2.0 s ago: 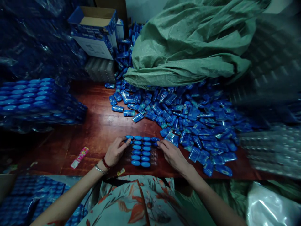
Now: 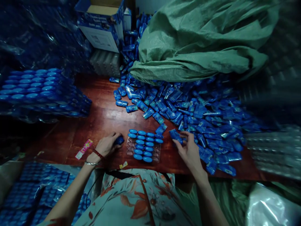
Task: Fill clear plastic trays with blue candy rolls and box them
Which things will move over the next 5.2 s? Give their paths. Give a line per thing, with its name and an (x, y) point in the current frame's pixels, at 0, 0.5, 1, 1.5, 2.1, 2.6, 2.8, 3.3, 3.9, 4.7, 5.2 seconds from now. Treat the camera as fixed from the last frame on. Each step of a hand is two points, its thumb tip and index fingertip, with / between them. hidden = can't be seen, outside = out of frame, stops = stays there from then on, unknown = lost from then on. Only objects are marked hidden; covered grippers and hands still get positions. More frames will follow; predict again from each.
blue candy roll: (119, 140) (129, 144) (128, 143) (128, 141) stops
blue candy roll: (176, 136) (159, 148) (157, 147) (157, 146) stops
blue candy roll: (148, 114) (148, 114) (148, 114) (148, 114) (148, 114) (147, 113) (143, 116) (115, 131) (126, 148) (129, 144) (129, 144)
blue candy roll: (161, 129) (161, 129) (161, 129) (161, 129) (160, 128) (173, 137) (170, 154) (160, 152) (156, 151) stops
left hand: (120, 144)/(121, 137) (125, 145)/(129, 141) (127, 147)/(134, 141) (126, 146)/(132, 138) (138, 121)/(142, 119) (145, 119)/(151, 109) (141, 121)/(146, 111) (115, 130)/(113, 124) (122, 153)/(129, 148) (123, 117)/(125, 113) (136, 109)/(136, 101)
right hand: (175, 139)/(179, 133) (169, 153)/(161, 147) (163, 152)/(155, 149) (162, 152)/(155, 147) (171, 139)/(160, 132) (170, 139)/(170, 133) (172, 152)/(172, 145) (165, 156)/(156, 152) (162, 155)/(153, 150) (164, 136)/(160, 132) (141, 113)/(141, 102)

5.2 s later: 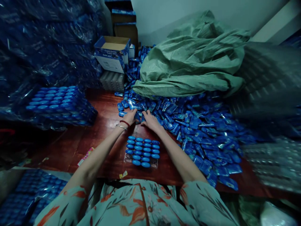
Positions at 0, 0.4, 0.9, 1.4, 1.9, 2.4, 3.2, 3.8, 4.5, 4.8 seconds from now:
blue candy roll: (137, 117) (135, 121) (117, 157) (128, 163) stops
blue candy roll: (144, 117) (152, 123) (163, 166) (158, 171) (157, 168) stops
blue candy roll: (130, 119) (130, 119) (130, 119) (130, 119) (130, 119) (130, 119) (130, 119) (118, 147) (125, 149) (128, 149)
blue candy roll: (176, 150) (176, 150) (176, 150) (176, 150) (176, 150) (176, 150) (176, 150) (165, 165) (158, 165) (156, 164)
left hand: (137, 119)/(138, 112) (136, 119)/(136, 116) (115, 157)/(113, 153) (122, 169)/(128, 163) (120, 171)/(127, 163) (127, 165)/(132, 162) (126, 124)/(122, 122) (112, 152)/(111, 149) (118, 157)/(127, 152) (119, 160)/(129, 153)
right hand: (142, 123)/(142, 113) (150, 123)/(150, 119) (168, 167)/(169, 163) (166, 175)/(164, 169) (164, 177)/(157, 170) (159, 174)/(150, 167) (174, 151)/(181, 152) (170, 169)/(168, 162) (166, 172)/(158, 165) (162, 176)/(154, 163)

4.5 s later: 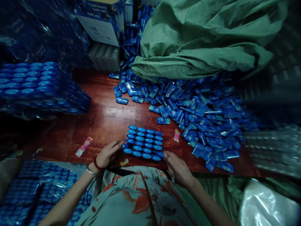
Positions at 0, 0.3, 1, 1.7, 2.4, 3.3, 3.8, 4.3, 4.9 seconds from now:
clear plastic tray of blue candy rolls: (143, 143) (143, 143) (145, 145) (145, 144) (124, 128) outside outside stops
left hand: (118, 147)/(127, 142) (119, 150)/(129, 143) (130, 148)/(128, 144) (133, 147)/(130, 134) (103, 131)/(105, 123) outside outside (128, 82)/(124, 75) (145, 103)/(141, 96)
right hand: (168, 160)/(160, 154) (164, 164)/(155, 152) (160, 155)/(161, 147) (161, 153)/(164, 138) (137, 128)/(143, 116) (6, 33)/(23, 35) (86, 81)/(85, 76) (138, 96)/(135, 89) (150, 126)/(149, 116)

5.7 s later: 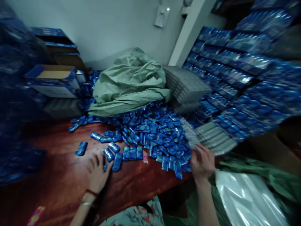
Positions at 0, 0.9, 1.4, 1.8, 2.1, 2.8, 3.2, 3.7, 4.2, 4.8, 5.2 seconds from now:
clear plastic tray: (190, 134) (93, 165) (83, 170) (79, 172) (77, 174) (87, 168) (76, 173) (79, 190) (79, 191) (73, 142) (73, 142)
right hand: (192, 149)/(192, 146) (83, 189)/(82, 191) (73, 185)/(66, 191) (66, 198)/(55, 197) (69, 194)/(58, 194) (78, 194)/(71, 195) (63, 196)/(58, 199) (58, 188)/(58, 185) (66, 176)/(64, 180) (38, 218)/(42, 214) (51, 205)/(53, 210)

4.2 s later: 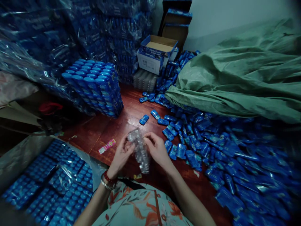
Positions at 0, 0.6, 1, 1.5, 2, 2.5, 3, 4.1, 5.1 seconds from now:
clear plastic tray: (142, 151) (149, 112) stops
clear plastic tray: hidden (132, 152) (136, 153) (148, 131) (140, 128) stops
clear plastic tray: hidden hidden hidden hidden (132, 157) (146, 141) (146, 137) (171, 172) (171, 172)
clear plastic tray: hidden hidden hidden hidden (131, 153) (126, 143) (107, 131) stops
blue candy roll: hidden hidden hidden hidden hidden hidden (166, 146) (175, 149) (166, 146)
left hand: (135, 143)/(131, 133) (129, 144)/(122, 131) (134, 146)/(127, 131) (124, 140)/(116, 128) (132, 148)/(128, 132) (119, 144)/(111, 129) (98, 140)/(80, 137) (168, 148)/(171, 140) (163, 147)/(160, 141)
right hand: (146, 137)/(143, 138) (127, 151)/(128, 150) (134, 150)/(134, 153) (140, 145)/(141, 139) (133, 155)/(131, 156) (149, 141)/(146, 141) (143, 156)/(139, 156) (180, 163)/(172, 157) (183, 147)/(186, 138)

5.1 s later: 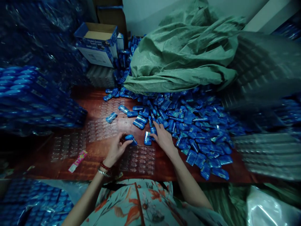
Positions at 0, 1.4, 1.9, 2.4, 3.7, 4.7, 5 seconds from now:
blue candy roll: (131, 139) (134, 146) (139, 143) stops
blue candy roll: (148, 138) (144, 148) (147, 144) stops
blue candy roll: hidden (147, 135) (147, 135) (151, 128) (137, 148) (138, 145) (138, 145)
blue candy roll: hidden (154, 134) (154, 132) (155, 133) (146, 149) (147, 147) (147, 147)
blue candy roll: hidden hidden hidden hidden hidden (185, 155) (166, 154)
left hand: (131, 140)/(129, 135) (131, 150)/(139, 145) (143, 135)/(143, 135) (147, 132)/(150, 126) (136, 154)/(143, 149) (164, 145)/(168, 139) (151, 160)/(155, 154)
right hand: (152, 132)/(153, 123) (147, 152)/(139, 148) (154, 135)/(154, 133) (155, 137)/(155, 129) (147, 153)/(142, 150) (187, 153)/(188, 149) (172, 156)/(173, 151)

